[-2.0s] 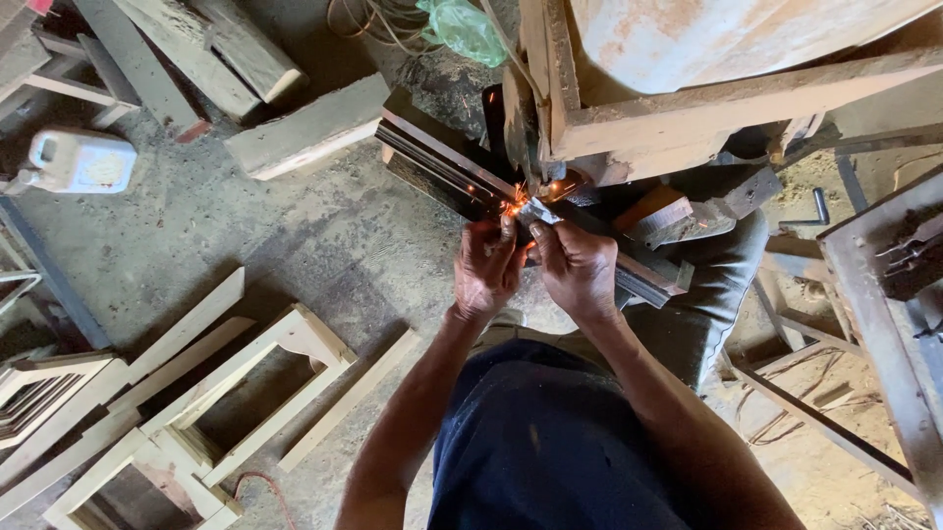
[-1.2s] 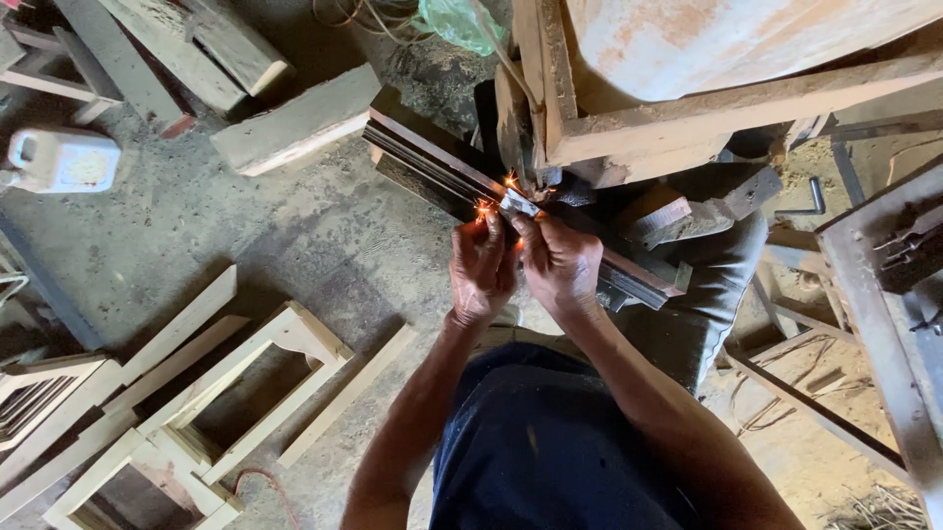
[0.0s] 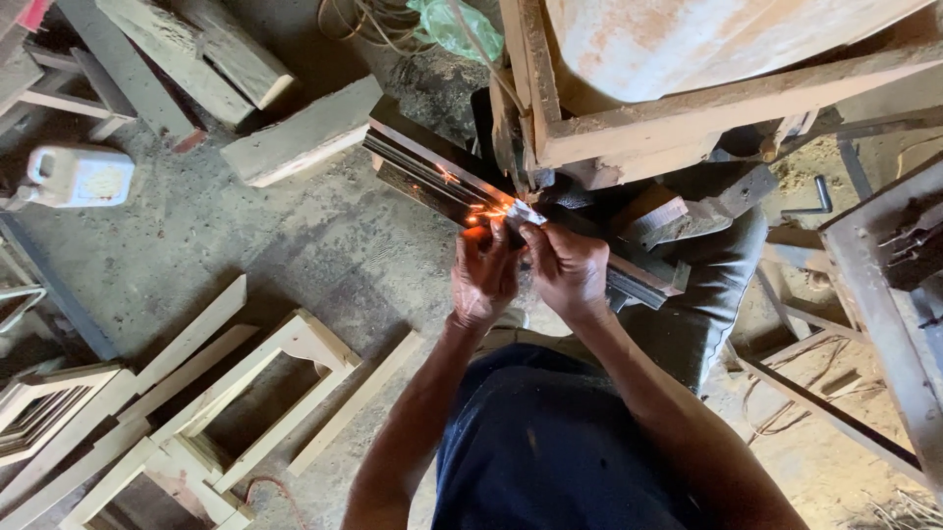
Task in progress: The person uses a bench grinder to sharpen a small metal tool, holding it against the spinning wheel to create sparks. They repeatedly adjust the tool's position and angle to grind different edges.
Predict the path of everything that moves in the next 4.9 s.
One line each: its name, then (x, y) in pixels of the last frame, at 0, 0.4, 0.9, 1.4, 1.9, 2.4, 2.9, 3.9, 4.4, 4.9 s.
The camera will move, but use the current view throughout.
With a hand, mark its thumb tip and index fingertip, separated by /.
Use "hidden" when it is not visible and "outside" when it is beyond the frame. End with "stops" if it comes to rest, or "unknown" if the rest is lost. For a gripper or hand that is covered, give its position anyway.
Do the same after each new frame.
small flat metal blade: (520, 219) (510, 214) (507, 212) (506, 210) (504, 213) (505, 213) (504, 212) (507, 216) (513, 221) (510, 331)
left hand: (520, 250)/(504, 220) (516, 247)/(496, 216) (512, 246)/(490, 214) (513, 243)/(489, 214) (510, 245)/(488, 216) (510, 244)/(489, 218) (509, 246)/(489, 218) (507, 245)/(492, 219) (511, 247)/(495, 221) (512, 367)/(522, 331)
right hand: (525, 230)/(530, 253) (515, 221)/(522, 250) (508, 220)/(520, 239) (510, 216)/(518, 241) (508, 218)/(520, 239) (508, 220)/(518, 237) (507, 221)/(515, 236) (514, 226)/(520, 248) (517, 229)/(522, 255) (511, 372)/(519, 350)

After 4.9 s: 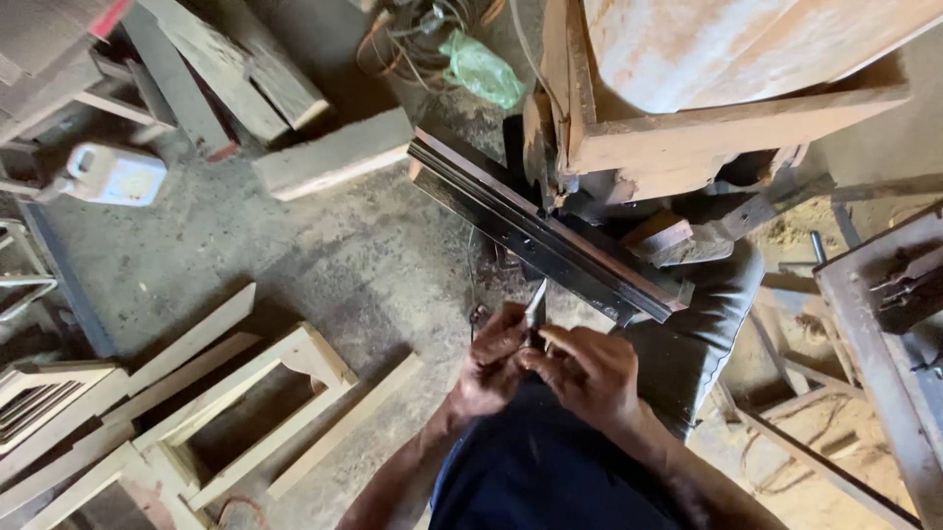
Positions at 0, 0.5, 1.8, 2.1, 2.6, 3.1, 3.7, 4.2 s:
small flat metal blade: (535, 315) (572, 392) (524, 269) (524, 259) (529, 256) (531, 252) (526, 249) (523, 246)
left hand: (535, 349)/(547, 315) (547, 436)/(586, 393) (534, 303)/(506, 260) (531, 286)/(506, 251) (524, 272)/(510, 244) (523, 268)/(511, 242) (524, 268)/(508, 236) (519, 267)/(505, 236)
right hand: (532, 355)/(543, 332) (553, 433)/(575, 409) (524, 291)/(535, 289) (526, 275)/(536, 276) (535, 266)/(536, 275) (537, 259)/(539, 274) (533, 254)/(540, 278) (529, 253)/(536, 273)

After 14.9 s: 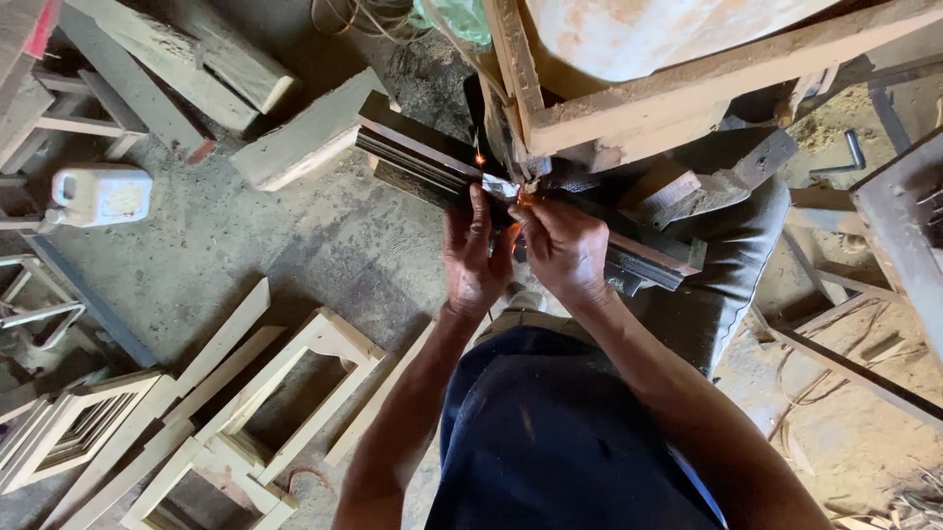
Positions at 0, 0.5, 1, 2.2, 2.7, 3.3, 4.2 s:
small flat metal blade: (498, 193) (508, 198) (509, 199) (521, 204) (512, 201) (529, 208) (509, 324)
left hand: (511, 223)/(479, 188) (517, 226)/(491, 189) (514, 224)/(490, 191) (518, 226)/(499, 196) (512, 225)/(495, 191) (520, 229)/(507, 199) (531, 349)/(526, 291)
right hand: (514, 205)/(519, 216) (521, 206)/(523, 225) (518, 202)/(531, 225) (527, 209)/(534, 223) (516, 206)/(528, 220) (529, 206)/(532, 225) (522, 331)/(520, 296)

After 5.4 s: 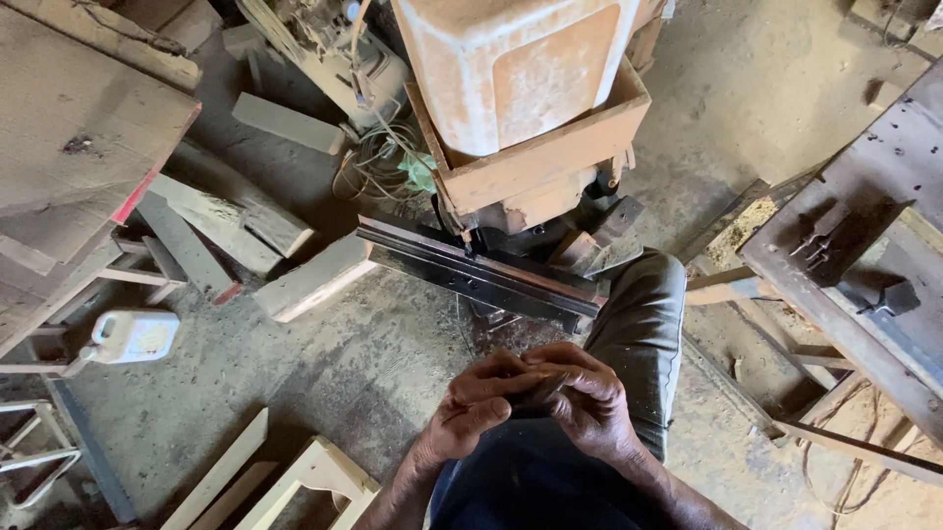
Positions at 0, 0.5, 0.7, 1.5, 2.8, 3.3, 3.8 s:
small flat metal blade: (536, 392) (538, 391) (529, 378) (474, 311) (455, 281) (437, 276) (437, 276)
left hand: (504, 405)/(536, 377) (509, 403)/(536, 375) (508, 384)/(540, 379) (466, 334)/(492, 340) (455, 294)/(457, 275) (451, 294)/(448, 271) (448, 293)/(444, 270)
right hand: (548, 399)/(528, 371) (549, 396)/(528, 370) (544, 391)/(544, 376) (475, 331)/(465, 339) (449, 314)/(443, 296) (429, 273)/(415, 295) (424, 285)/(418, 307)

